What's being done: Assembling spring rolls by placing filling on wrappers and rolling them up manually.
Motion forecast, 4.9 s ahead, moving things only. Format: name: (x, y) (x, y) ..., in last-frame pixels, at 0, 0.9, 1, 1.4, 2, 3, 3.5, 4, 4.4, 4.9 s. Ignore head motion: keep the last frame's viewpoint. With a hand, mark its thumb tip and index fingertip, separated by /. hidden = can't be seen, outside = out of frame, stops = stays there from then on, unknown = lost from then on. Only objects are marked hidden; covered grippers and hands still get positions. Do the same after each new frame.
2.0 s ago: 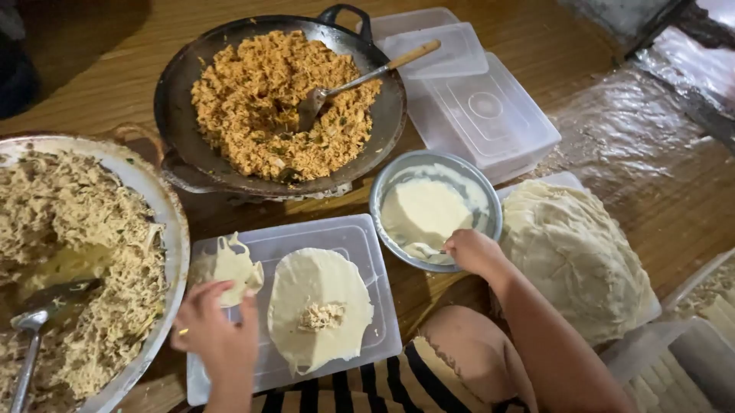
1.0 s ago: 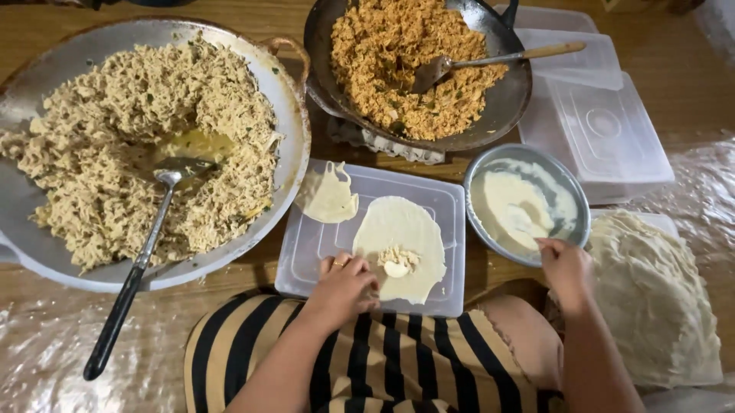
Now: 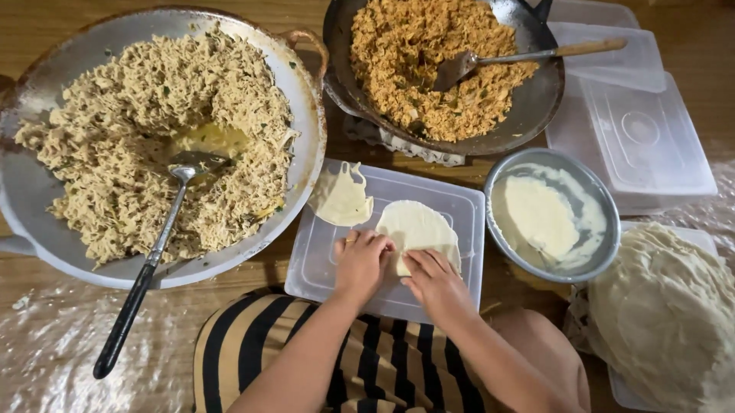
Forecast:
spring roll wrapper: (416, 237) (416, 248) (418, 249) (415, 247) (410, 245) (413, 245) (413, 231) (416, 225) (417, 219) (422, 208)
left hand: (389, 254)/(390, 252) (383, 276)/(389, 273) (398, 281)/(402, 275) (407, 297)/(413, 269) (405, 294)/(412, 261) (401, 283)/(406, 264) (401, 263)/(398, 250) (405, 243)/(404, 232) (406, 229)/(399, 218) (403, 220)/(406, 205)
right hand: (405, 279)/(404, 257) (445, 286)/(442, 265) (459, 292)/(457, 278) (433, 279)/(432, 274) (437, 246)/(439, 241) (421, 289)/(420, 267) (423, 267)/(423, 251) (427, 247)/(421, 229) (437, 233)/(434, 221) (437, 224)/(435, 203)

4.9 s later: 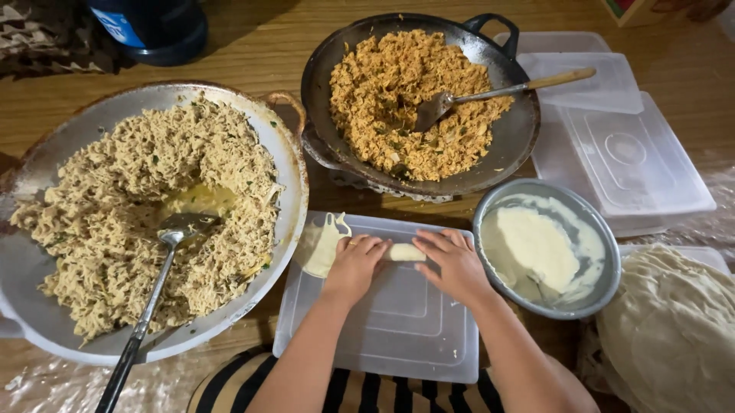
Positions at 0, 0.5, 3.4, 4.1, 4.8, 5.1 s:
spring roll wrapper: (403, 252) (416, 342) hidden hidden hidden hidden
spring roll wrapper: hidden hidden (671, 270) (402, 323) (391, 325) (390, 329)
left hand: (387, 264)/(389, 248) (366, 308)/(433, 305) (292, 373)/(291, 341) (365, 311)/(369, 324) (360, 395)/(366, 360) (353, 347)/(351, 330)
right hand: (420, 266)/(416, 245) (441, 375)/(435, 295) (718, 263)/(693, 257) (437, 307)/(440, 310) (440, 390)/(427, 375) (416, 401)/(411, 388)

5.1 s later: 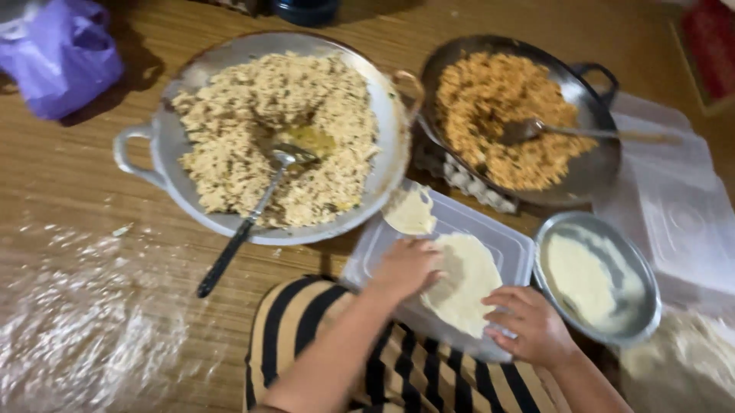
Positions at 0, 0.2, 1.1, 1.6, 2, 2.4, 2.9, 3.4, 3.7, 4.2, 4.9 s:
small metal spoon: (580, 307) (580, 307) (580, 307) (580, 307) (580, 307) (580, 307) (580, 307) (580, 307) (595, 293) (601, 306) (580, 300)
portion of pale shredded filling: hidden hidden (299, 200) (323, 194) (383, 202) (462, 281) (467, 292) stops
left hand: (438, 276)/(437, 263) (442, 276)/(444, 259) (414, 235)/(416, 230) (458, 275)/(459, 270) (446, 266)/(450, 266) (444, 263)/(443, 257) (456, 299)/(458, 273) (449, 300)/(454, 278) (449, 289)/(447, 288) (448, 270)/(450, 265) (445, 265)/(447, 259)
right hand: (489, 326)/(487, 316) (417, 233)/(415, 225) (296, 199)/(292, 188) (313, 198)/(316, 188) (379, 198)/(377, 190) (463, 285)/(458, 270) (494, 296)/(479, 283) (501, 290)/(495, 283) (606, 293)/(612, 297) (621, 320)/(609, 314) (608, 329)/(604, 325)

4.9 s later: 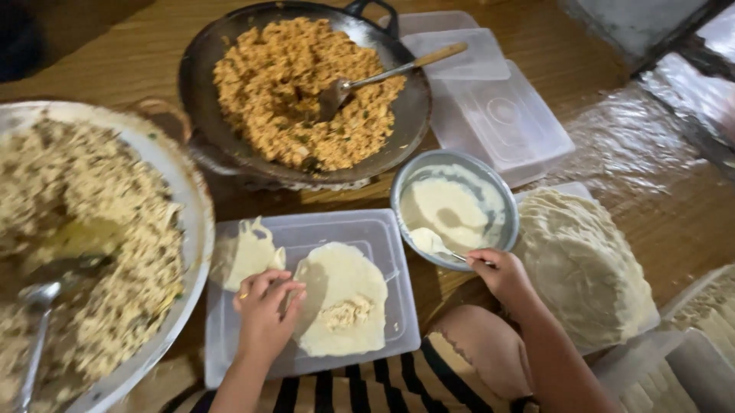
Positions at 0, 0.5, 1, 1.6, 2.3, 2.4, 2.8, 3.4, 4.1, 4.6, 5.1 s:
small metal spoon: (442, 248) (386, 284) (441, 253) stops
spring roll wrapper: (340, 298) (340, 298) (340, 298) (316, 286) (314, 286) (314, 287) (326, 283) (318, 284) (317, 284) (319, 284) (318, 276)
left hand: (302, 299)/(301, 291) (304, 334)/(295, 327) (316, 355)/(309, 351) (298, 311)/(294, 303) (272, 330)/(277, 322) (280, 329)/(284, 324) (320, 337)/(317, 316) (323, 332)/(308, 295) (322, 331)/(320, 305) (335, 340)/(333, 310) (314, 303)/(309, 290)
right hand: (471, 265)/(468, 261) (423, 299)/(418, 294) (394, 318)/(395, 304) (344, 291)/(342, 290) (328, 328)/(317, 301) (358, 322)/(346, 295) (366, 312)/(365, 306) (341, 311)/(337, 308) (338, 299)/(336, 287) (341, 274)/(346, 271) (338, 301)/(336, 292)

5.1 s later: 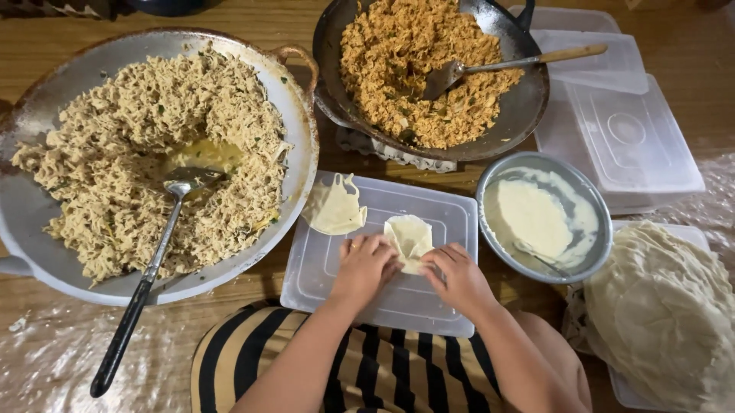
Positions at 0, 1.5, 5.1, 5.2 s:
spring roll wrapper: (408, 243) (420, 215) hidden hidden
spring roll wrapper: hidden hidden (697, 316) outside
left hand: (398, 267)/(395, 254) (397, 220)/(404, 208) unknown
right hand: (423, 269)/(423, 261) (431, 227)/(428, 207) (721, 271)/(721, 286) outside/(727, 265)

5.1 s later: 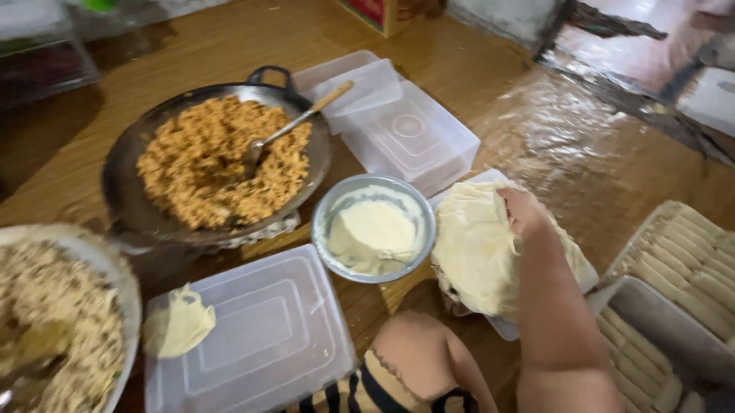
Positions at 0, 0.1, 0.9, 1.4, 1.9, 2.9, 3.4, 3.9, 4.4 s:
spring roll wrapper: (482, 235) (472, 225) outside (187, 410) (197, 382) (150, 406) outside stops
portion of pale shredded filling: hidden hidden hidden hidden hidden (68, 284) (94, 310) (86, 339) (143, 314)
right hand: (499, 190)/(510, 199) (486, 186)/(481, 190) outside/(272, 402) (256, 326)/(260, 321) (274, 389)/(269, 384) (91, 287)/(64, 283) (94, 300)/(97, 293) (87, 340)/(81, 331) (153, 316)/(155, 314)

